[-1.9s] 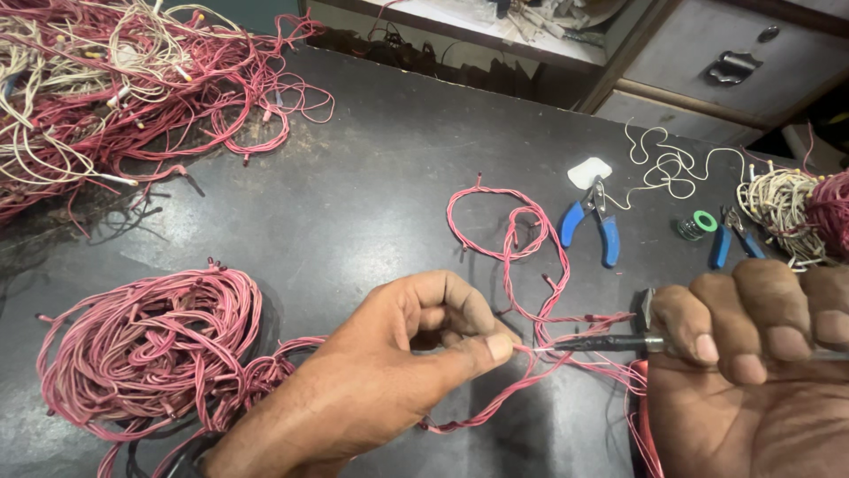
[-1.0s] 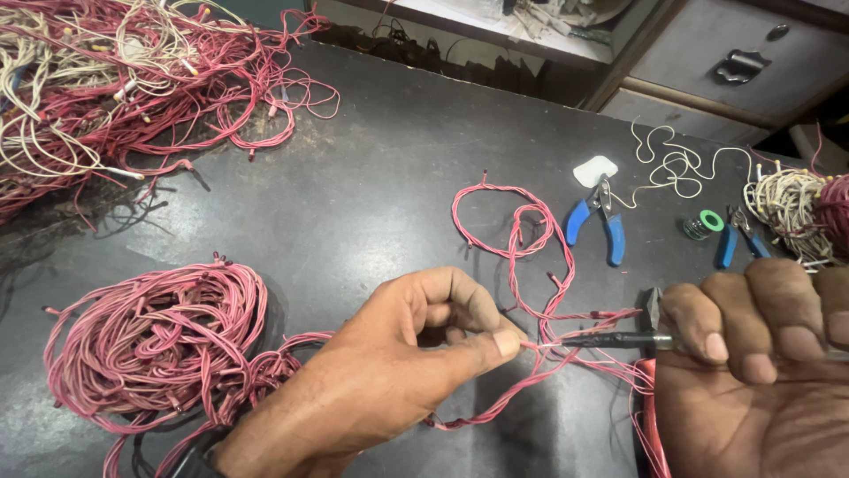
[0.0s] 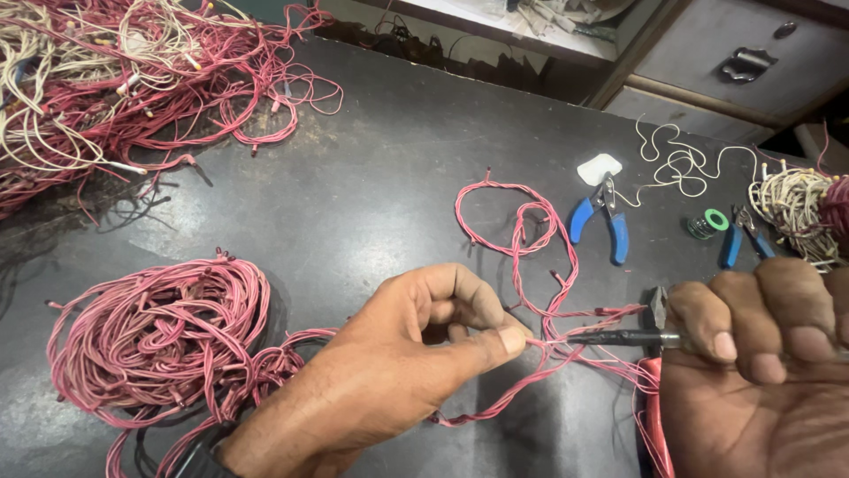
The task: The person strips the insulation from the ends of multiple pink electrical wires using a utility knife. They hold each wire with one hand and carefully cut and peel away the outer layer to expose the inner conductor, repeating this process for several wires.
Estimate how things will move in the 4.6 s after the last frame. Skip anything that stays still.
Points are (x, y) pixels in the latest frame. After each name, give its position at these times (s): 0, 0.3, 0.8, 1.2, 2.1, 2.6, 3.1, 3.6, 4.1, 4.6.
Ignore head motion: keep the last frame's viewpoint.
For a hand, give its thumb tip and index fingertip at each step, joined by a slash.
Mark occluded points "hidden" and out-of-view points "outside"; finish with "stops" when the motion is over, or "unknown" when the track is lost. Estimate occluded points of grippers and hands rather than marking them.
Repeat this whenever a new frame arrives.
clear-handled tool with black tip: (706, 341) (706, 342) (705, 342) (706, 341) (705, 340) (704, 338) (703, 332) (695, 331) (623, 333) (603, 332)
twisted pink wire light string: (531, 343) (531, 343) (531, 343) (533, 342) (532, 340) (533, 338) (533, 332) (530, 340) (501, 350) (486, 351)
left hand: (525, 340)/(502, 344) (523, 344)/(499, 347) (521, 342)/(498, 348) (521, 340)/(498, 347) (522, 338)/(498, 345) (520, 341)/(500, 345) (519, 340)/(497, 341) (520, 343)/(488, 337) (492, 350)/(458, 341) (474, 352)/(455, 348)
right hand: outside/(844, 384) outside/(839, 384) outside/(838, 385) (843, 326)/(832, 385) (842, 327)/(827, 381) (842, 326)/(819, 364) (838, 327)/(813, 353) (838, 321)/(789, 346) (761, 308)/(703, 303) (724, 311)/(680, 306)

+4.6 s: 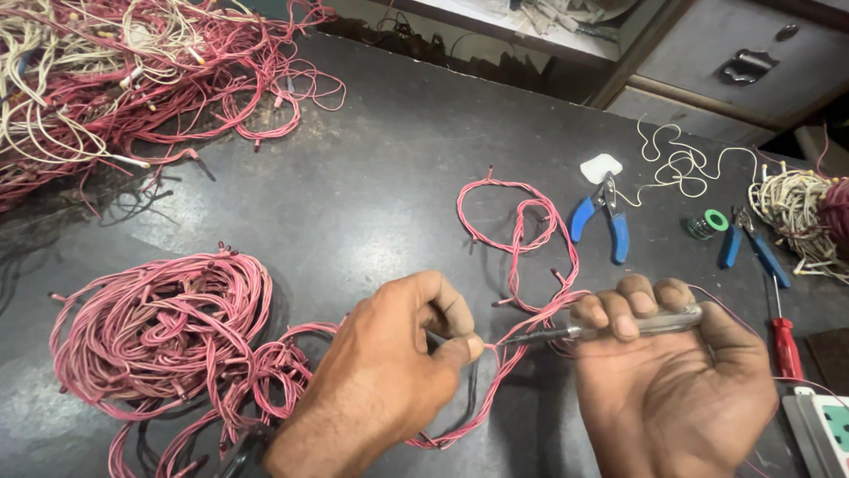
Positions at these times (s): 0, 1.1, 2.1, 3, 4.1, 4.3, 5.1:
clear-handled tool with black tip: (604, 329) (696, 324) (575, 342) (593, 350) (624, 341) (619, 348) (588, 353)
twisted pink wire light string: (488, 347) (486, 323) (495, 298) (488, 306) (510, 303) (507, 307) (490, 298)
left hand: (475, 347)/(457, 343) (468, 329)/(453, 306) (532, 332)/(513, 282) (471, 325)/(471, 321) (492, 317)/(489, 302) (494, 321)/(486, 312) (481, 281)/(483, 292)
right hand: (724, 309)/(681, 304) (625, 322)/(623, 285) (507, 330)/(494, 307) (519, 334)/(533, 333) (540, 316)/(546, 286) (536, 316)/(546, 288) (504, 334)/(504, 307)

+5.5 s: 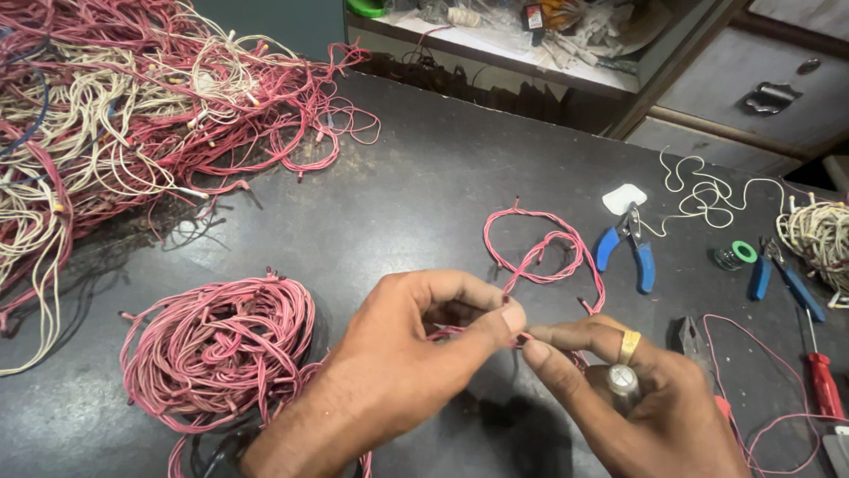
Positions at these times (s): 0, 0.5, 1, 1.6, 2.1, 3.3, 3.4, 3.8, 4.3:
clear-handled tool with black tip: (622, 385) (589, 402) (704, 394) (549, 393) (557, 410) (607, 386) (610, 383) (622, 373) (597, 373)
twisted pink wire light string: (517, 335) (511, 360) (493, 400) (478, 368) (498, 382) (498, 399) stops
left hand: (514, 322)/(513, 326) (485, 341)/(482, 333) (478, 377)/(474, 371) (473, 353)/(464, 345) (475, 349)/(458, 347) (459, 391)/(465, 390) (461, 395)/(465, 394) (467, 390)/(477, 371) (487, 391)/(473, 383)
right hand: (545, 368)/(535, 345) (538, 411)/(536, 390) (815, 322)/(754, 363) (477, 371)/(475, 346) (510, 417)/(519, 398) (548, 389)/(547, 362) (645, 342)/(618, 330) (747, 376)/(681, 410) (697, 371)/(610, 377)

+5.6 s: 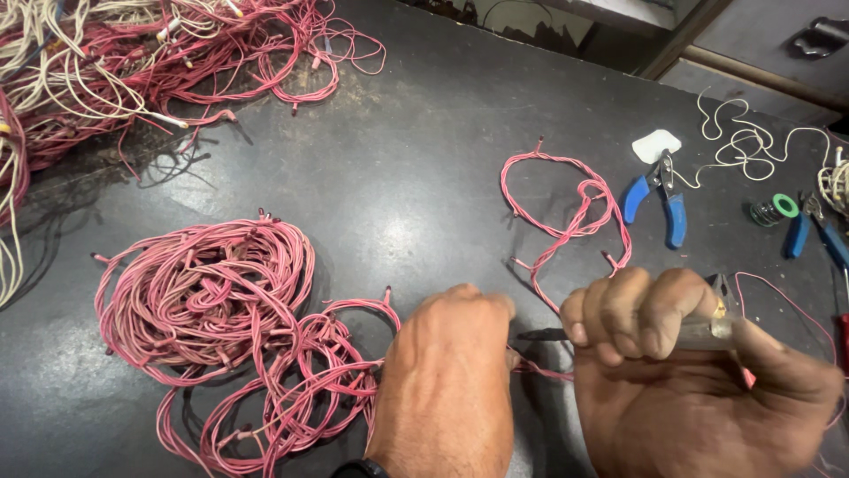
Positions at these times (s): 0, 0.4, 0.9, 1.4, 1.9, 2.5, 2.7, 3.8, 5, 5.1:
clear-handled tool with black tip: (629, 335) (627, 334) (677, 341) (652, 343) (642, 341) (639, 341) (637, 341) (641, 342) (626, 339) (623, 333)
left hand: (498, 350)/(489, 350) (507, 371)/(503, 341) (490, 389)/(487, 350) (495, 374)/(498, 340) stops
right hand: (770, 339)/(672, 376) (763, 336)/(664, 372) (825, 338)/(721, 383) (787, 343)/(694, 388) (781, 338)/(686, 389) (779, 334)/(681, 387) (775, 334)/(676, 383) (773, 335)/(682, 387) (752, 332)/(660, 376) (750, 328)/(657, 370)

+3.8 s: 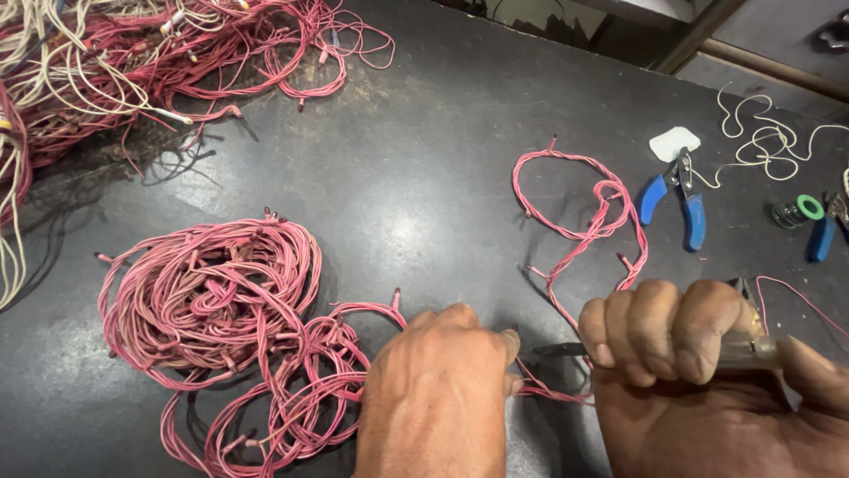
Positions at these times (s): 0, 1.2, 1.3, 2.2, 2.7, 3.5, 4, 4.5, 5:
clear-handled tool with black tip: (661, 351) (646, 348) (643, 342) (640, 340) (649, 341) (651, 340) (647, 347) (667, 338) (658, 341)
left hand: (511, 387)/(509, 351) (507, 385)/(504, 361) (508, 382)/(506, 358) (509, 385)/(504, 361) (508, 385)/(503, 366) (501, 373)/(504, 369) (503, 372)/(504, 366) (497, 378)/(504, 366) (500, 371)/(507, 359)
right hand: (805, 347)/(705, 400) (785, 345)/(682, 388) (782, 340)/(679, 382) (782, 335)/(672, 321) (786, 334)/(686, 328) (791, 334)/(688, 329) (782, 342)/(676, 339) (812, 336)/(707, 333) (798, 331)/(694, 333)

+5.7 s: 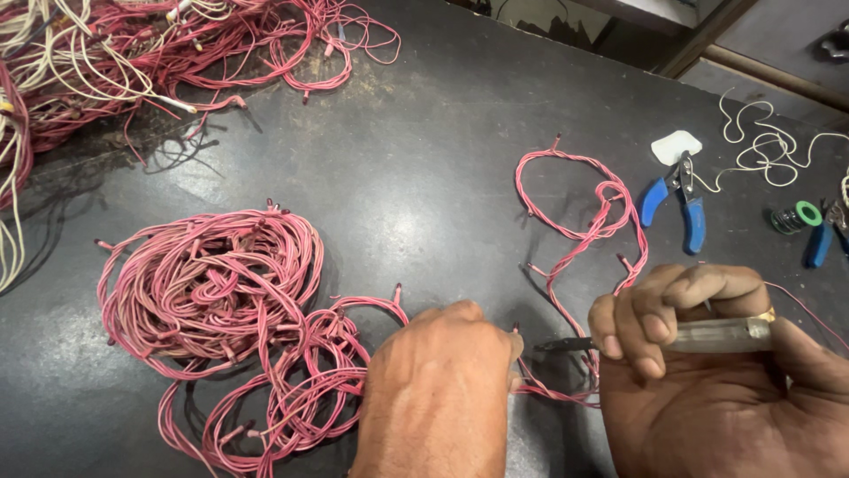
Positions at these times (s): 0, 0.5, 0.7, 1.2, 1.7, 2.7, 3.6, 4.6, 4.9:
clear-handled tool with black tip: (657, 339) (651, 340) (651, 340) (660, 339) (659, 340) (652, 341) (636, 328) (636, 361) (632, 360)
right hand: (800, 334)/(691, 331) (793, 338)/(690, 329) (793, 337)/(688, 330) (801, 333)/(692, 338) (803, 336)/(692, 337) (790, 340)/(682, 331) (784, 304)/(677, 254) (767, 358)/(634, 303) (759, 363)/(613, 314)

